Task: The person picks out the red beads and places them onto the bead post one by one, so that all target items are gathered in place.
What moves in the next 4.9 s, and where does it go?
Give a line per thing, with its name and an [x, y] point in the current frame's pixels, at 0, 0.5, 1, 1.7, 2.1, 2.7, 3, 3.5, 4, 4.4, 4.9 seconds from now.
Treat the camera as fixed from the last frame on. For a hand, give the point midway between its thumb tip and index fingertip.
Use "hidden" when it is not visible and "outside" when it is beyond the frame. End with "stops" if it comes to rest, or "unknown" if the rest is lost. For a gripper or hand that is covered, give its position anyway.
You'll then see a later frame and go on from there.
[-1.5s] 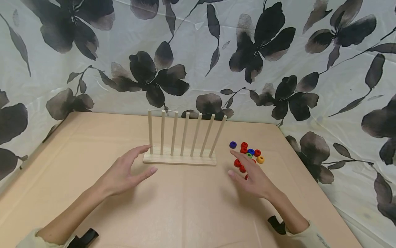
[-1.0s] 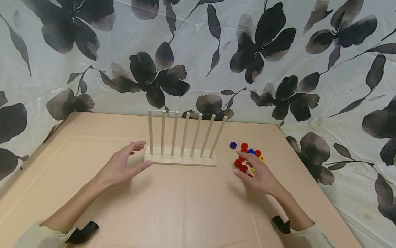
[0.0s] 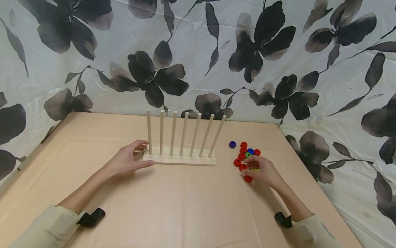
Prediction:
red bead: [243, 167] [243, 167] [243, 167] [243, 169] [245, 167] [247, 154] [245, 147] [241, 135] [237, 122] [233, 118] [228, 115]
right hand: [243, 168] [241, 169] [242, 169] [242, 171] [244, 168] [247, 155] [244, 148] [241, 136] [237, 123] [234, 118] [229, 115]

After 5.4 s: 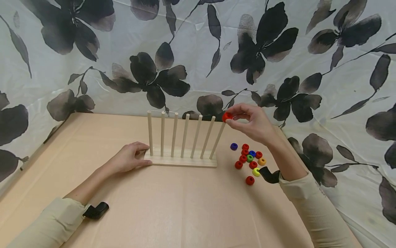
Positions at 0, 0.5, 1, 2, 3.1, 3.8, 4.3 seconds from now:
red bead: [228, 117] [211, 156] stops
right hand: [226, 118] [228, 118] [229, 119] [237, 137] [250, 165] [248, 179] [246, 181]

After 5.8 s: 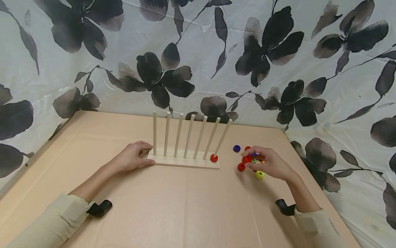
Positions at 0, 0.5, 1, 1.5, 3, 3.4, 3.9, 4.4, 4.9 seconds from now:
red bead: [247, 160] [243, 154] [241, 139] [239, 124] [231, 121] [215, 155] stops
right hand: [244, 163] [240, 157] [238, 140] [237, 125] [228, 123] [230, 122] [233, 124] [240, 129] [245, 137]

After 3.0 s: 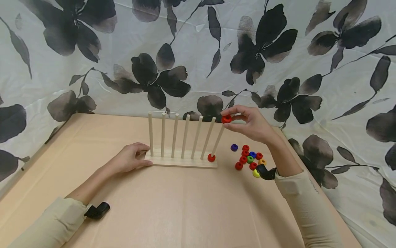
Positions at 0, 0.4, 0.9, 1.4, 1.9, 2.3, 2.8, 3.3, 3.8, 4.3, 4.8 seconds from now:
red bead: [227, 119] [212, 153] stops
right hand: [224, 121] [226, 121] [229, 122] [236, 127] [241, 135] [243, 143] [241, 156] [240, 166] [237, 168] stops

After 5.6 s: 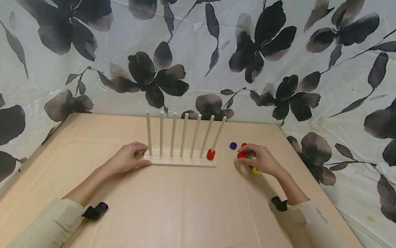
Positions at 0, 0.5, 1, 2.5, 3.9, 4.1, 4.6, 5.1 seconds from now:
red bead: [241, 156] [241, 146] [239, 134] [229, 117] [213, 150] stops
right hand: [239, 158] [238, 147] [237, 136] [227, 118] [228, 122] [229, 124] [231, 133] [231, 140]

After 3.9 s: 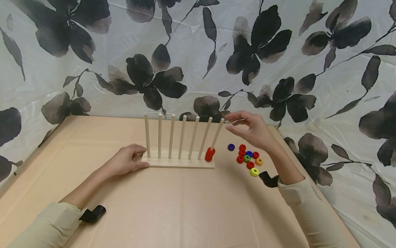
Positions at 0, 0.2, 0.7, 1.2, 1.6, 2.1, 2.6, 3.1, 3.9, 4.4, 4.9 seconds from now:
right hand: [226, 124] [227, 125] [229, 134] [229, 141] [230, 145] [235, 151] [240, 158] stops

